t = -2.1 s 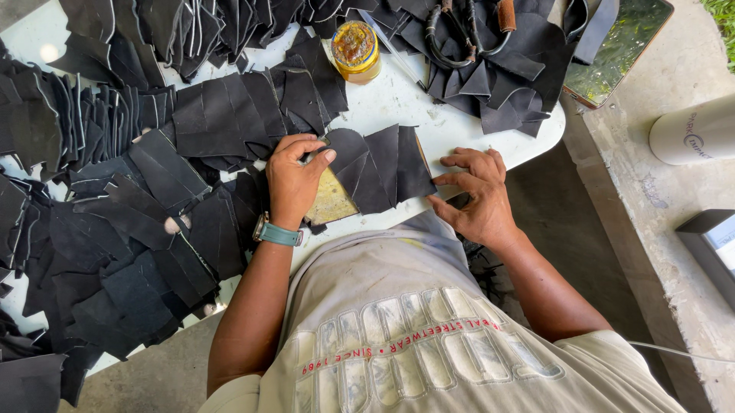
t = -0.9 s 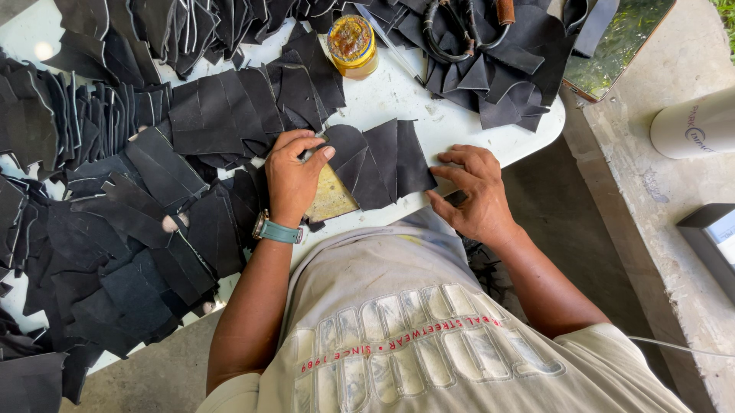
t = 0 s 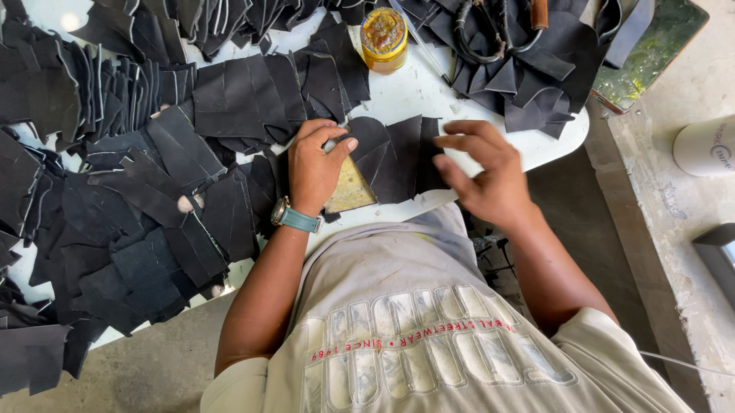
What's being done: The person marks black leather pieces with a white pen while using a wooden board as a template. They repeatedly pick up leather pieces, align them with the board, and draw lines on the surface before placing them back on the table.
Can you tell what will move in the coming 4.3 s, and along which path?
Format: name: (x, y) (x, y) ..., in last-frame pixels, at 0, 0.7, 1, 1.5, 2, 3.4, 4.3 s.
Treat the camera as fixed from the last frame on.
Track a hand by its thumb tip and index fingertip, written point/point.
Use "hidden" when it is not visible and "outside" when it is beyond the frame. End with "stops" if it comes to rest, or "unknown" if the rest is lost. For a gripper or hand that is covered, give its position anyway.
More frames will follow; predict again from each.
left hand: (353, 143)/(343, 132) (325, 124)/(336, 126) (347, 149)/(337, 133) (354, 156)/(342, 136) (359, 158)/(346, 136) (259, 168)/(238, 154) (285, 182)/(268, 148)
right hand: (440, 161)/(441, 140) (396, 176)/(387, 146) (386, 193)/(377, 162) (445, 203)/(447, 183) (450, 198)/(450, 177) (381, 195)/(374, 174) (378, 194)/(371, 172)

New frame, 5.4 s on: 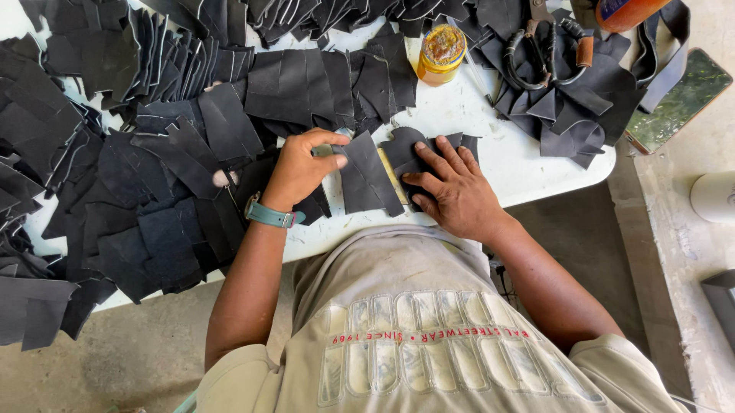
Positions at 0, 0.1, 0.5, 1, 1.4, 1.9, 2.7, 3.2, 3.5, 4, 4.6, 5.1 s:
left hand: (345, 162)/(350, 138) (348, 180)/(353, 139) (352, 197)/(352, 156) (358, 194)/(358, 155) (364, 206)/(371, 164) (373, 215)/(387, 197) (367, 191)/(372, 148) (365, 200)/(380, 203) (382, 224)/(381, 211) (368, 202)/(377, 187) (378, 196)/(372, 171) (384, 193)/(386, 165)

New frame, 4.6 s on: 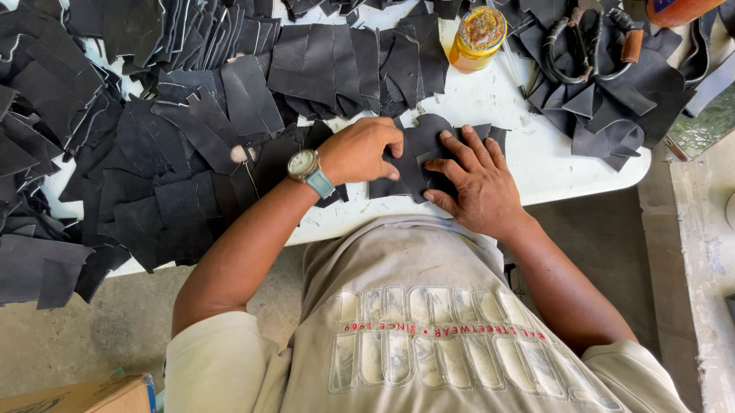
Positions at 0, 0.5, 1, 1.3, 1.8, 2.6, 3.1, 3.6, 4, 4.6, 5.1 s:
black leather patchwork panel: (454, 156) (451, 154) (446, 163) (457, 168) (474, 151) (472, 164) (466, 169) (461, 173) (460, 181) (463, 171) (470, 163)
small black leather piece: (393, 161) (388, 156) (388, 159) (392, 159) (413, 133) (419, 132) (416, 134) (414, 136) (413, 141) (414, 124) (419, 114)
left hand: (395, 184)/(391, 158) (402, 181)/(406, 153) (382, 158)/(370, 126) (390, 151)/(381, 103) (433, 111)/(438, 106) (439, 115)/(434, 116) (427, 154)/(426, 113) (424, 168)/(437, 116) (419, 170)/(434, 117) (418, 175)/(428, 135) (422, 160)/(426, 121)
right hand: (426, 196)/(431, 166) (425, 195)/(428, 166) (431, 156)/(442, 116) (443, 154)/(453, 129) (458, 120)/(460, 108) (452, 126)/(458, 117) (448, 156)/(449, 112) (445, 162)/(443, 117) (441, 174)/(429, 120) (447, 160)/(438, 107) (451, 153)/(456, 94)

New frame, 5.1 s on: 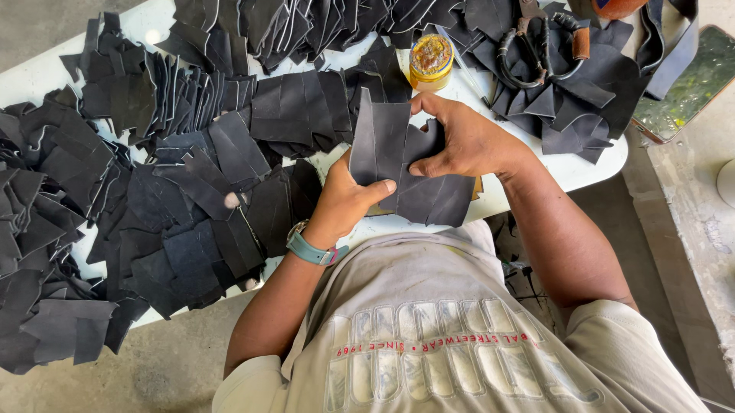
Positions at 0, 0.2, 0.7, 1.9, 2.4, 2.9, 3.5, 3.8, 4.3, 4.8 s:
black leather patchwork panel: (435, 181) (434, 183) (421, 110) (435, 113) (439, 121) (408, 147) (429, 165) stops
small black leather piece: (380, 145) (377, 144) (329, 105) (349, 114) (346, 117) (349, 150) (374, 171) (362, 168) (364, 172) (369, 168)
left hand: (391, 185)/(389, 149) (393, 183)/(386, 149) (371, 148)/(353, 117) (389, 168)/(369, 121) (388, 167)/(369, 128) (355, 178)/(321, 134) (391, 204)/(344, 140) (389, 204)/(362, 149) (391, 201)/(380, 170) (392, 203)/(383, 171)
right hand: (415, 175)/(409, 122) (408, 175)/(401, 125) (433, 228)/(398, 193) (415, 162)/(412, 148) (407, 176)/(410, 161) (433, 249)/(421, 224) (407, 231)/(402, 196) (402, 221)/(394, 187) (403, 216)/(393, 184) (420, 213)/(411, 210)

